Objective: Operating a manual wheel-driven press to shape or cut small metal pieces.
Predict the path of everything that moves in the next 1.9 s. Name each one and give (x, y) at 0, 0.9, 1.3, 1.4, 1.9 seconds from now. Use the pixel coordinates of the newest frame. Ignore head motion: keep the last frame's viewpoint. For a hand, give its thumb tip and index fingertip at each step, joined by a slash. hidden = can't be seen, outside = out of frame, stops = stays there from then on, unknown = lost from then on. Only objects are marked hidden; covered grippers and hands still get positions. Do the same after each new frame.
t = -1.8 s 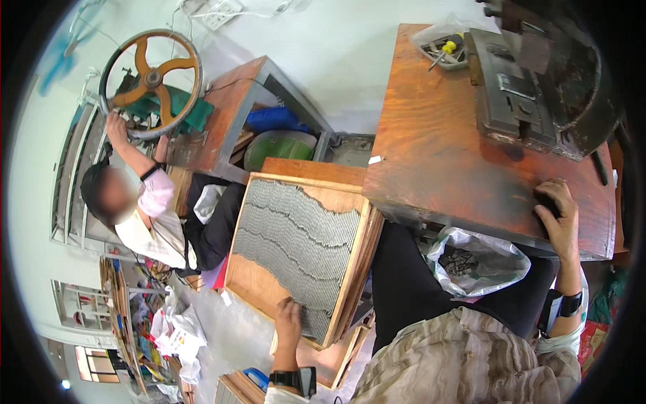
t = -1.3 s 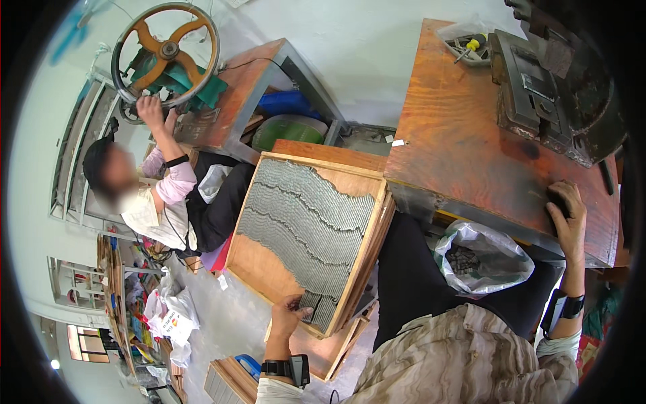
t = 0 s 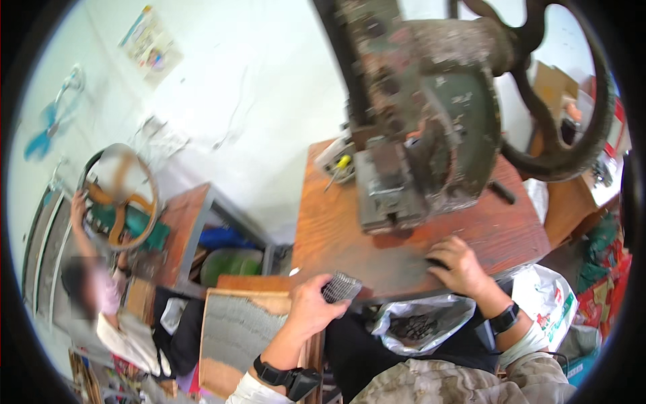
bundle of thin grey metal strips: (341, 288) (391, 257) (335, 248) (338, 218) hidden
left hand: (346, 302)/(329, 280) (391, 271)/(382, 245) (349, 255)/(336, 239) (352, 226)/(335, 213) (389, 177)/(378, 168)
right hand: (433, 271)/(433, 256) (408, 271)/(403, 243) (427, 270)/(426, 252) stops

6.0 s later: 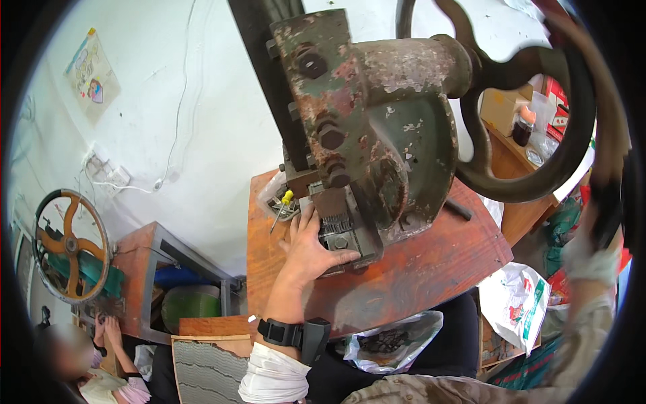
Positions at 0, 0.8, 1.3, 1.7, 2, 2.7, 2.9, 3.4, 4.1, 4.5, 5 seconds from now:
bundle of thin grey metal strips: (335, 222) (321, 211) (277, 293) (349, 301) (355, 300) (311, 326) (314, 332) (333, 338) hidden hidden hidden
large dark iron press handwheel: (510, 89) (509, 86) (495, 87) (515, 102) stops
left hand: (358, 257)/(327, 202) (340, 218)/(324, 207) (290, 302)/(270, 289) (352, 316)/(332, 296) (366, 309)/(338, 287) (281, 307)/(319, 312) (284, 313)/(323, 320) (299, 320)/(344, 326) (368, 355)/(354, 343) outside outside
right hand: (559, 32)/(554, 34) outside (566, 122)/(573, 97) (434, 274)/(434, 267) (434, 273)/(434, 265) (433, 271)/(435, 263) (434, 270)/(435, 263) (434, 271)/(435, 263) (428, 273)/(428, 267) (446, 262)/(445, 255) (446, 258)/(445, 252)

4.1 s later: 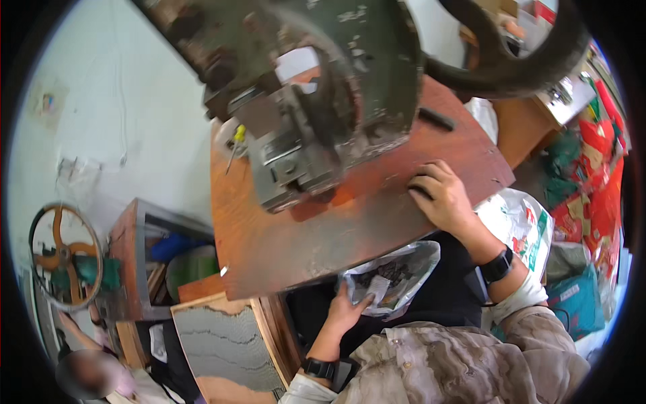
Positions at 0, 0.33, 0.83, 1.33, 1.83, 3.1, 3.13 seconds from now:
bundle of thin grey metal strips: hidden (288, 393) (287, 393) (261, 397) (332, 231) hidden hidden
left hand: (363, 295)/(347, 282) (264, 388)/(257, 384) (301, 397)/(283, 388) (272, 398)/(259, 390) (335, 249)/(319, 221) (292, 133)/(281, 132) (286, 135)/(280, 131)
right hand: (415, 195)/(414, 187) (437, 181)/(435, 173) (437, 176)/(434, 169) (429, 184)/(427, 177) (397, 218)/(392, 197) (360, 230)/(354, 210) (361, 230)/(354, 210)

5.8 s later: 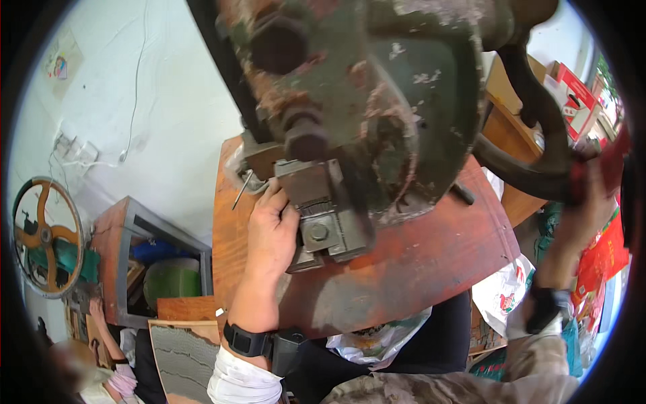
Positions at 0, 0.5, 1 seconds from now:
bundle of thin grey metal strips: (313, 207) (292, 191) (247, 241)
large dark iron press handwheel: (540, 71) (537, 62) (532, 51)
left hand: (292, 209)/(297, 191) (318, 191)/(297, 180) (254, 254)/(242, 240)

